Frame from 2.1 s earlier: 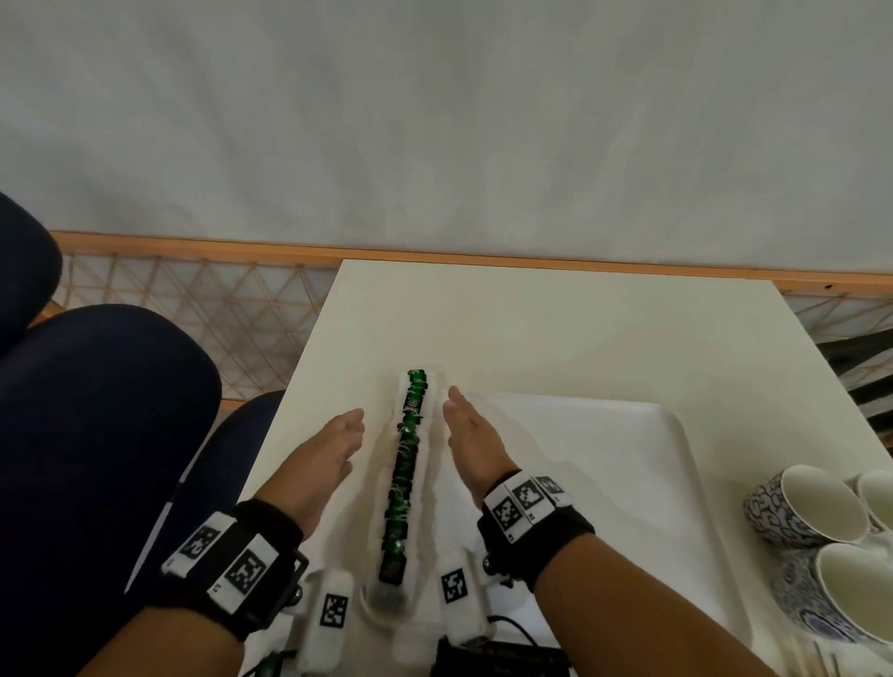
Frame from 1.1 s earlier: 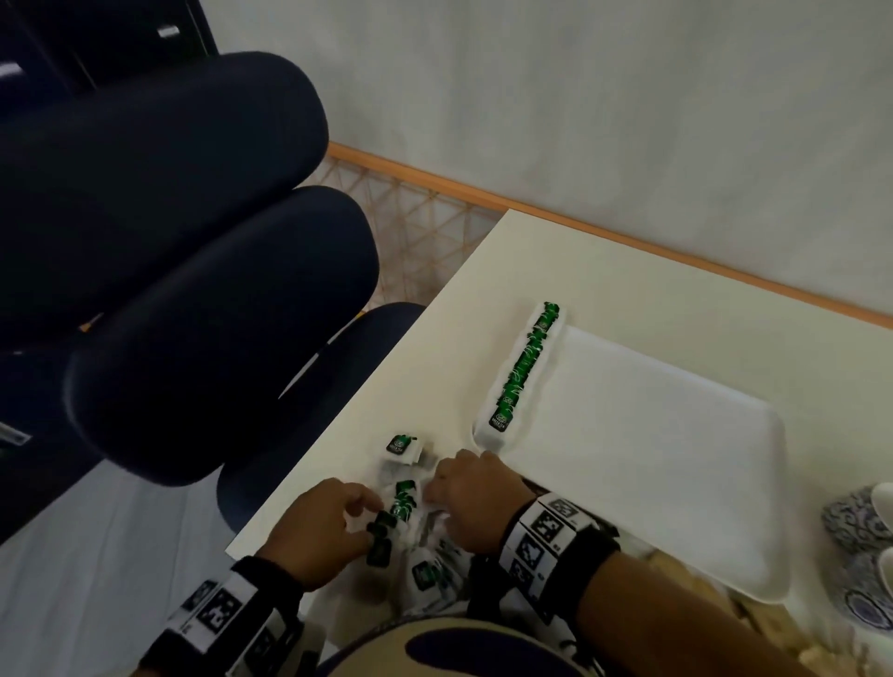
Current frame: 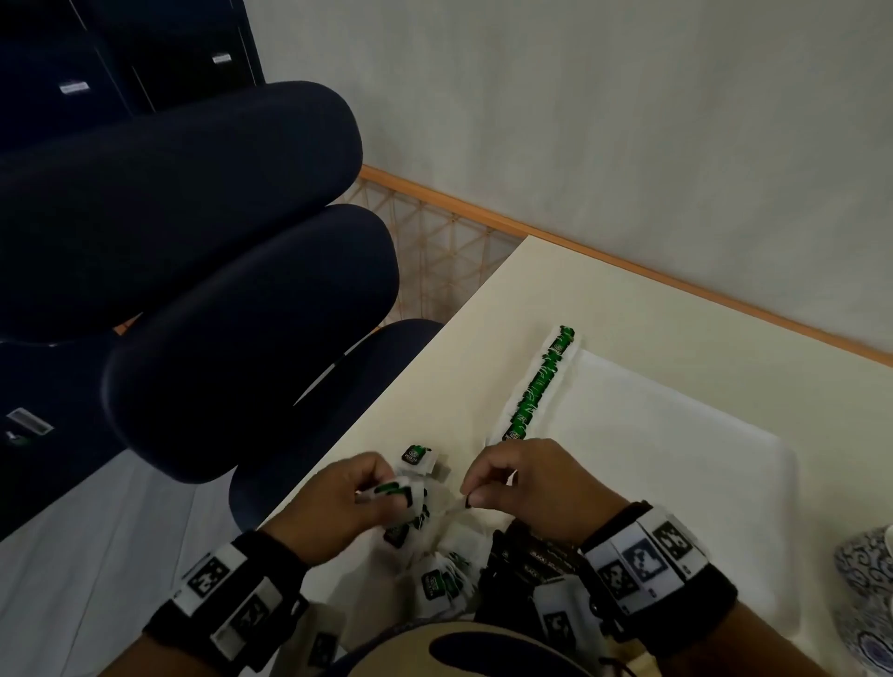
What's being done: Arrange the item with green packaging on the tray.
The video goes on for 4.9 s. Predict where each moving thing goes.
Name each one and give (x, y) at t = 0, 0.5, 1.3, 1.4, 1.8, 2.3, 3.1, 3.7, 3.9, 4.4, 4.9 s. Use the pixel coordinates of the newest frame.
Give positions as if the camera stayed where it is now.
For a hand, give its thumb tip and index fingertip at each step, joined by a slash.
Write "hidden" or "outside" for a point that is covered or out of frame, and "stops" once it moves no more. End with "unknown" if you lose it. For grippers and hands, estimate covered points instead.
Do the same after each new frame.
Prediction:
tea bag with green tag: (458, 503) (462, 473) (494, 452) (491, 453) (496, 447) (529, 422) (596, 350) stops
tea bag with green tag: (393, 496) (436, 429) (466, 418) (464, 419) hidden hidden hidden hidden hidden hidden hidden
left hand: (412, 506)/(387, 504) (460, 457)/(445, 428) (461, 403)/(471, 372) (454, 403)/(468, 369) (488, 406)/(495, 348) (519, 416)/(501, 341) (432, 448)/(432, 403) (427, 453)/(440, 408) (428, 450)/(440, 403) (437, 441)/(439, 398) (427, 466)/(403, 463)
right hand: (470, 496)/(461, 494) (461, 454)/(473, 448) (490, 437)/(498, 429) (490, 447)/(497, 438) (490, 416)/(502, 415) (516, 412)/(522, 416) (597, 340)/(607, 352) (594, 344)/(595, 339) (598, 346)/(610, 326) (611, 350)/(618, 334) (518, 413)/(514, 412)

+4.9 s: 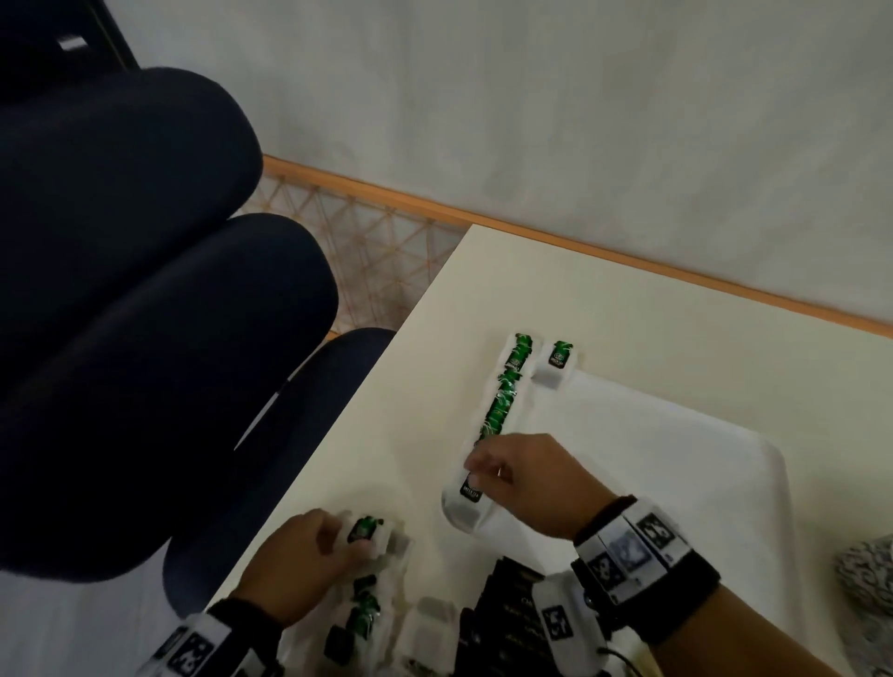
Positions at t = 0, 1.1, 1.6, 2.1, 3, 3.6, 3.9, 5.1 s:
tea bag with green tag: (368, 535) (376, 519) (389, 525) (407, 530) (477, 525) (427, 533) (433, 527) hidden
tea bag with green tag: hidden hidden hidden hidden (364, 550) (401, 496) (419, 496) hidden
left hand: (373, 546)/(345, 544) (375, 528)/(371, 496) (392, 537)/(391, 506) (390, 543)/(406, 516) (344, 562)/(362, 539) (407, 503)/(396, 508) (419, 514)/(425, 512) unknown
right hand: (471, 472)/(467, 468) (387, 513)/(381, 475) (404, 521)/(398, 512) (412, 514)/(433, 522) (486, 511)/(480, 515) (434, 510)/(434, 511) (436, 503)/(436, 505) unknown

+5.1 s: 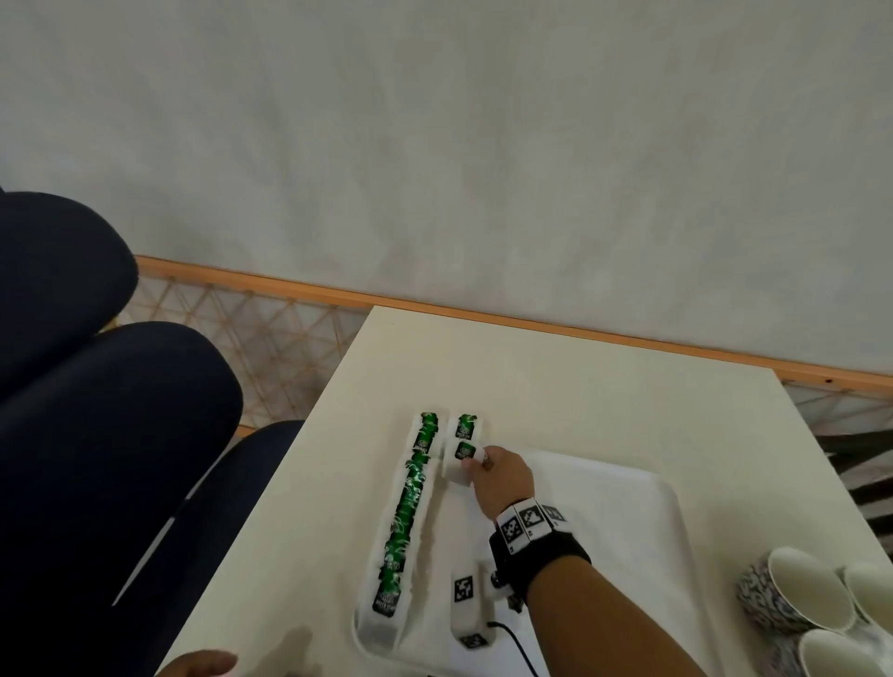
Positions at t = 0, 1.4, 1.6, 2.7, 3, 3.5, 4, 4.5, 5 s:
tea bag with green tag: hidden outside outside (310, 666) (325, 675) (350, 622) outside (374, 657) outside

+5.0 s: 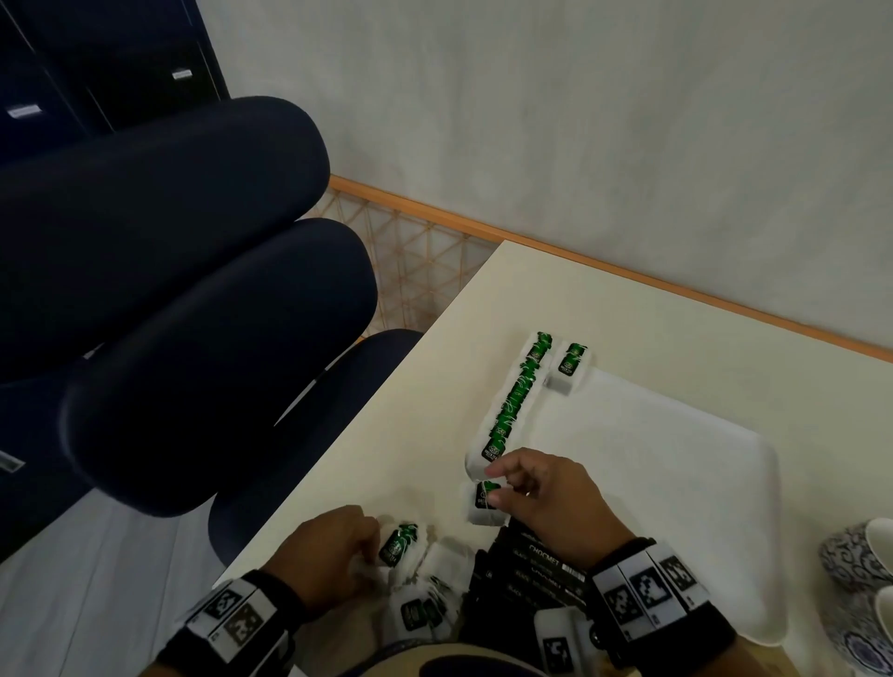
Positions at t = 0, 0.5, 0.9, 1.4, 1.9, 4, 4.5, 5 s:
tea bag with green tag: (486, 501) (484, 514) (461, 530) (474, 481) (493, 459) hidden (563, 384) (563, 384)
tea bag with green tag: (366, 567) (371, 557) (406, 496) (463, 458) hidden hidden hidden hidden
left hand: (373, 575)/(364, 561) (375, 580)/(369, 550) (412, 500)/(396, 498) (469, 468)/(473, 468) (483, 448)/(490, 436) unknown
right hand: (490, 496)/(487, 480) (490, 510)/(491, 508) (467, 510)/(473, 507) (477, 458)/(481, 461) (498, 457)/(515, 476) unknown

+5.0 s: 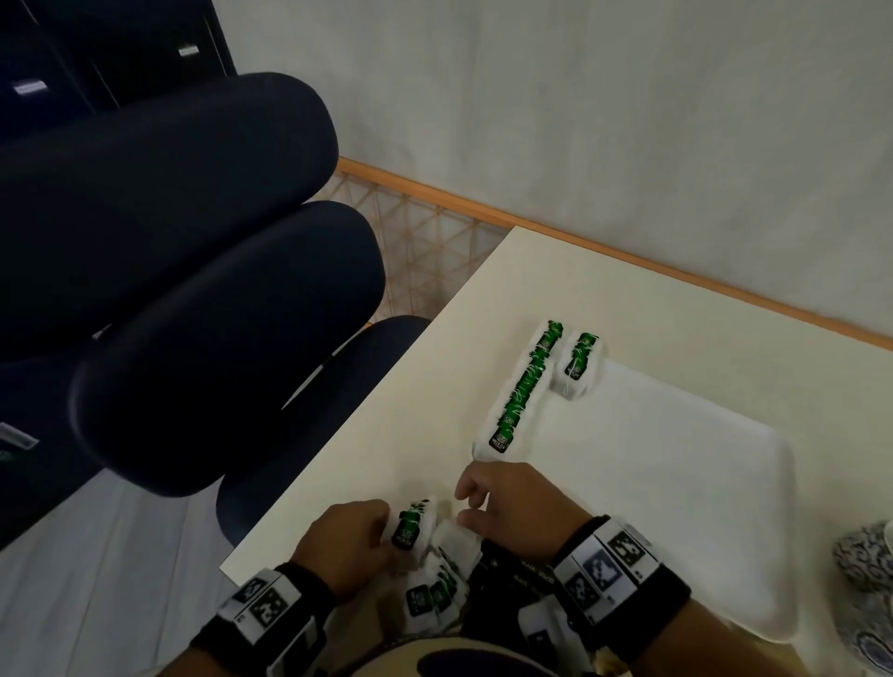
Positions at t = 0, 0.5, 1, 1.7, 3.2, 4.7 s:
tea bag with green tag: (407, 532) (412, 535) (410, 483) (411, 464) (425, 432) (463, 425)
left hand: (399, 544)/(372, 541) (398, 535)/(402, 527) (410, 487)/(390, 479) (415, 428)/(426, 444) (428, 411)/(417, 415) (459, 417)/(449, 415)
right hand: (456, 513)/(455, 497) (415, 527)/(418, 497) (420, 487)/(438, 438) (412, 476)/(417, 473) (437, 442)/(442, 442) (460, 428)/(476, 437)

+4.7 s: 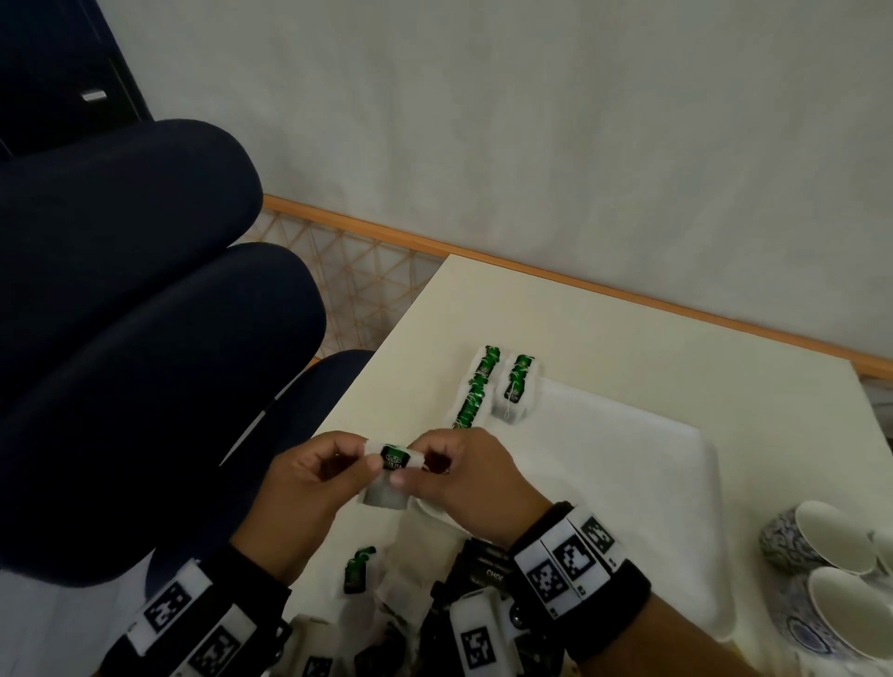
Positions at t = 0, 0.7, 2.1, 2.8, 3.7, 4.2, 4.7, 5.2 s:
tea bag with green tag: (391, 473) (508, 418) (505, 410) stops
tea bag with green tag: (357, 576) (357, 576) (359, 565) (363, 561) (383, 512) (380, 505) (377, 517) (399, 511)
left hand: (386, 465)/(377, 463) (335, 528)/(337, 518) (367, 574)/(342, 548) (361, 560)/(339, 564) (361, 478)/(371, 490) (386, 483)/(365, 496) (366, 461)/(364, 490) (361, 478)/(355, 498)
right hand: (390, 475)/(408, 482) (513, 418)/(524, 433) (496, 441)/(518, 408) (405, 549)/(407, 528) (381, 499)/(377, 487) (379, 507)/(377, 465) (373, 503)/(371, 485) (391, 507)/(402, 484)

